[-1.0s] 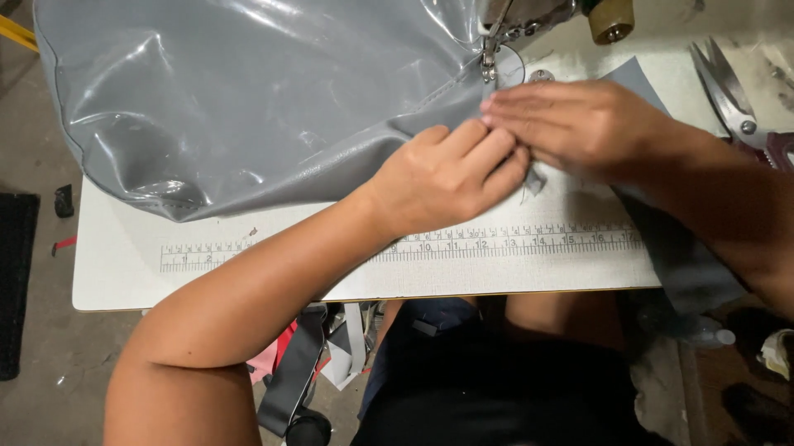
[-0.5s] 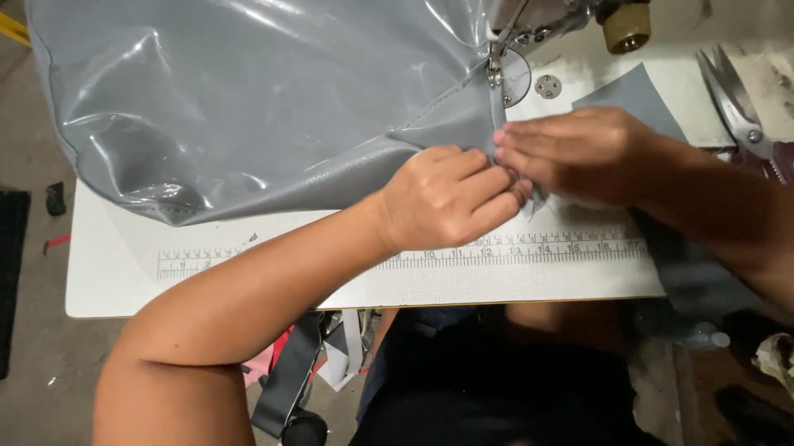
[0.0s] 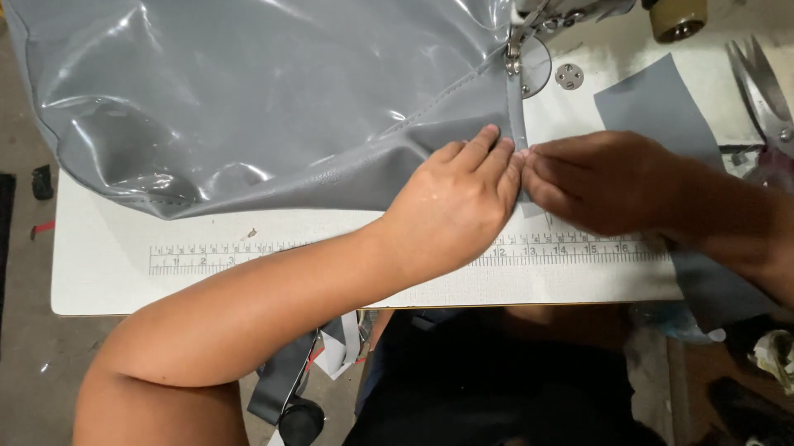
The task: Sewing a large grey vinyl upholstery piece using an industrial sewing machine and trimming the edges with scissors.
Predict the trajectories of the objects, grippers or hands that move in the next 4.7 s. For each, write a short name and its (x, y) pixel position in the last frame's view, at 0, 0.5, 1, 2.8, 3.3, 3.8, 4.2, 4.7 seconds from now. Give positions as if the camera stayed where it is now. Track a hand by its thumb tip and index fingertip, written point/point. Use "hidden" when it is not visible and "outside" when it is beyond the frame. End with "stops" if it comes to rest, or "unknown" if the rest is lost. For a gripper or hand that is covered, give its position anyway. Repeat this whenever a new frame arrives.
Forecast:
large glossy grey vinyl upholstery piece: (267, 93) (261, 84) (262, 75) (211, 72) (220, 142) (219, 156) (216, 172) (219, 244)
large scissors with maroon handles: (779, 128) (779, 128) (779, 128) (779, 128) (773, 152) (765, 182) (562, 258) (653, 262)
left hand: (503, 185)/(519, 155) (496, 159)/(508, 136) (495, 135)/(487, 139) (424, 140)/(418, 145) (434, 224)/(422, 217) (448, 220)/(435, 224) (453, 248)/(438, 252) (423, 387)/(384, 361)
right hand: (530, 180)/(532, 172) (529, 159)/(529, 156) (519, 150)/(521, 151) unknown

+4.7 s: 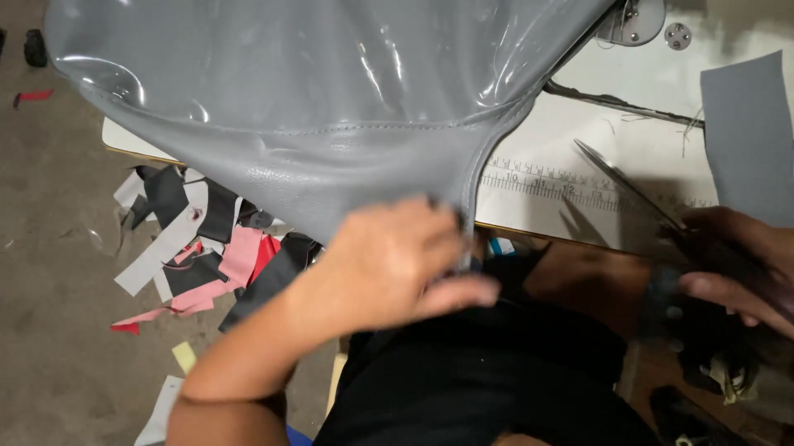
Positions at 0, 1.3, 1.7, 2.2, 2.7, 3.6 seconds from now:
large glossy grey vinyl upholstery piece: (323, 87) (305, 66) (302, 71) (301, 70) (311, 86) (333, 101)
large scissors with maroon handles: (689, 235) (555, 217) (539, 225) (610, 202) (716, 192) (595, 212)
left hand: (493, 273)/(449, 250) (390, 145)/(403, 123) (389, 152)/(401, 118) (392, 158)/(402, 117) (415, 196)/(429, 174) (463, 203)/(451, 224)
right hand: (687, 278)/(678, 221) (610, 241)/(505, 240) (596, 249)/(503, 236) (635, 221)/(558, 223) (686, 241)/(708, 167) (592, 264)/(598, 197)

